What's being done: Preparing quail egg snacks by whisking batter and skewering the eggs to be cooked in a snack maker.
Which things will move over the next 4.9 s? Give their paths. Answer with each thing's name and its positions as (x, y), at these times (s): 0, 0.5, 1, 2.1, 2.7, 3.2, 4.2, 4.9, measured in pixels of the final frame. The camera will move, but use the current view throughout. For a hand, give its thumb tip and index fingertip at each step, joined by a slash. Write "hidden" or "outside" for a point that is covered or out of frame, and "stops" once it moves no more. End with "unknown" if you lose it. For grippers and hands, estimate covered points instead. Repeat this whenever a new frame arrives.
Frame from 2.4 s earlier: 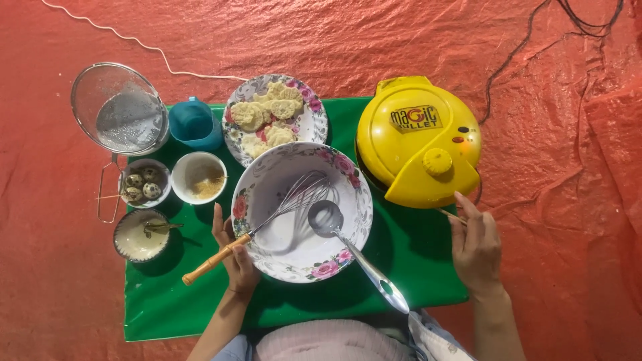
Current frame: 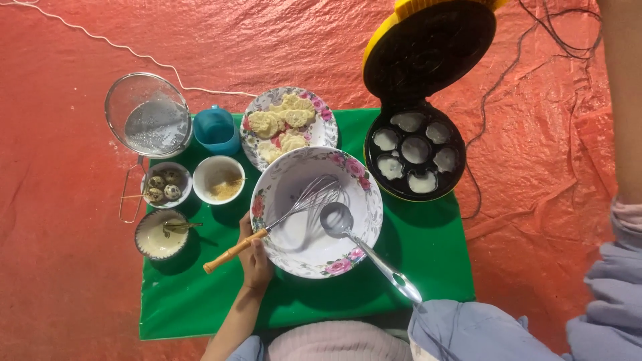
short wooden skewer: hidden hidden (495, 196) (474, 200) (495, 203) (516, 167) (484, 185) (478, 186)
left hand: (255, 242)/(263, 206) (258, 243)/(258, 210) (255, 250)/(263, 216) (265, 239)/(274, 211) (266, 233)/(266, 211) stops

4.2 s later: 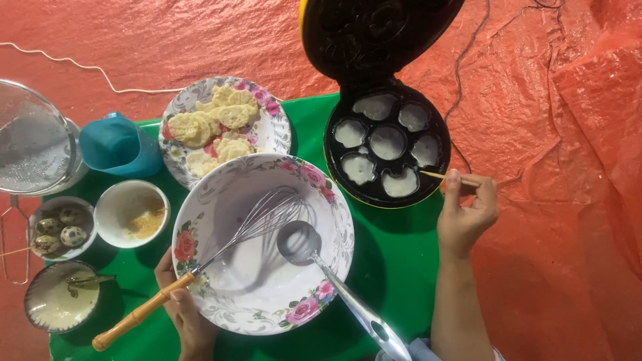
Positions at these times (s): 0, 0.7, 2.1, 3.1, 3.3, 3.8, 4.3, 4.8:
short wooden skewer: (449, 178) (444, 180) (440, 188) (394, 165) (389, 163) stops
right hand: (452, 171)/(455, 184) (444, 175)/(448, 184) (442, 181)/(447, 195) (398, 168)/(405, 167) (396, 166)/(401, 165) stops

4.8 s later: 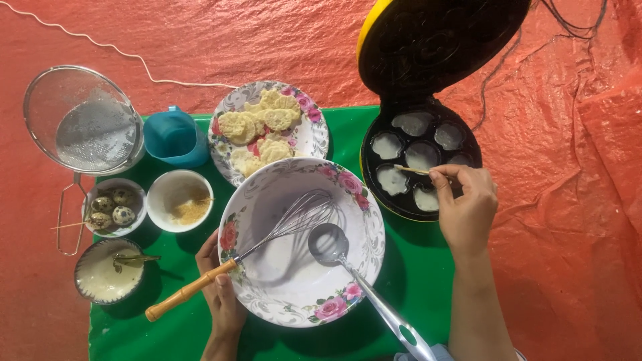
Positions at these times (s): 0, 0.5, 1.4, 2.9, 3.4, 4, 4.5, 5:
short wooden skewer: (425, 172) (425, 172) (425, 175) (419, 177) (418, 185) (441, 192) (486, 183) (435, 152)
right hand: (432, 176)/(437, 175) (437, 177)/(441, 174) (431, 179)/(436, 177) (425, 180)/(429, 180) (421, 186)/(425, 187) (447, 197)/(454, 205) (490, 186)/(499, 185) (440, 157)/(442, 155)

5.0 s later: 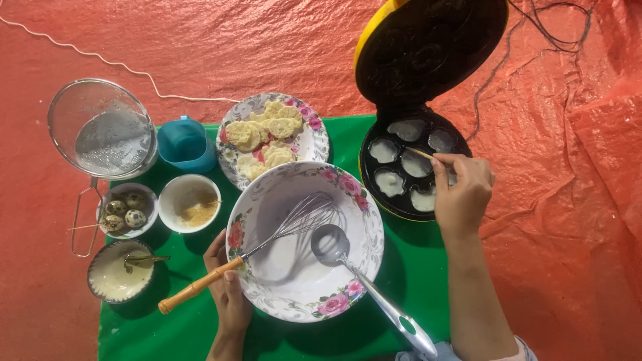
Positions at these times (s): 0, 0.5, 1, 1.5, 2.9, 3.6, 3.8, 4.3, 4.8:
short wooden skewer: (429, 157) (434, 153) (426, 152) (428, 153) (442, 183) (427, 195) (421, 193) stops
right hand: (434, 162)/(435, 160) (438, 159)/(439, 157) (431, 158)/(432, 158) (437, 159)/(438, 156) (444, 188)/(451, 184) (428, 201)/(433, 197) (425, 199)/(428, 195) (422, 195)/(425, 192) (420, 196)/(423, 194)

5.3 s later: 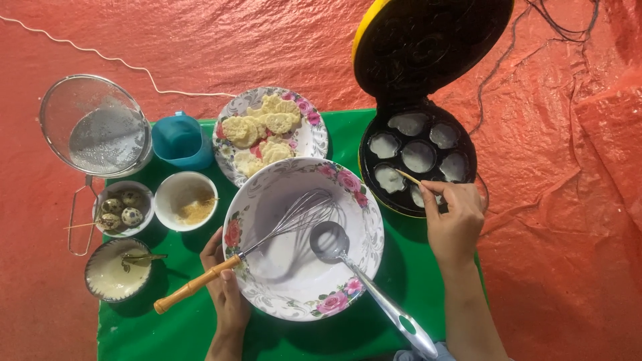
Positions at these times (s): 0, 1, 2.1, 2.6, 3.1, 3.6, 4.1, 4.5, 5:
yellow snack maker lid: (431, 38) (431, 38) (431, 38) (431, 38) (430, 74) (429, 108) (428, 142) (421, 160) (421, 160)
short wooden skewer: (419, 183) (421, 190) (421, 245) stops
left hand: (231, 266)/(220, 230) (229, 264)/(221, 229) (223, 275)/(216, 232) (220, 275)/(215, 233) (220, 273)/(215, 234) (220, 272)/(213, 232) (214, 273)/(211, 232) stops
right hand: (423, 189)/(425, 187) (421, 194)/(422, 192) (424, 252)/(431, 248) (478, 208)/(486, 208) unknown

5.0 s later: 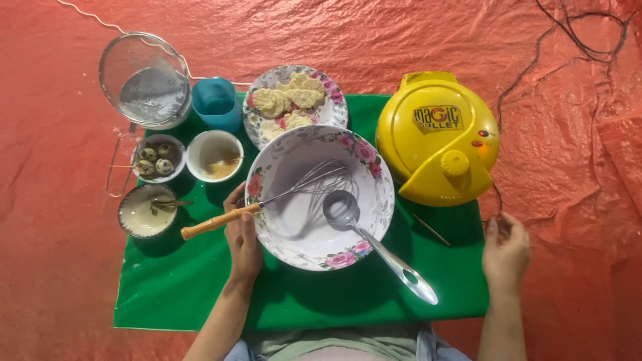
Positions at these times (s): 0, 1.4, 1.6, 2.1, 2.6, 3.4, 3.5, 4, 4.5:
left hand: (247, 211)/(247, 182) (257, 243)/(240, 209) (259, 243)/(243, 208) (258, 244)/(243, 212) (262, 242)/(245, 208) (265, 240)/(250, 211) (264, 240)/(249, 210) (262, 244)/(245, 210) (261, 244)/(245, 211)
right hand: (488, 226)/(500, 218) (487, 204)/(481, 231) (491, 201)/(478, 233) (487, 207)/(476, 231) (487, 202)/(472, 234) (482, 197)/(470, 238) stops

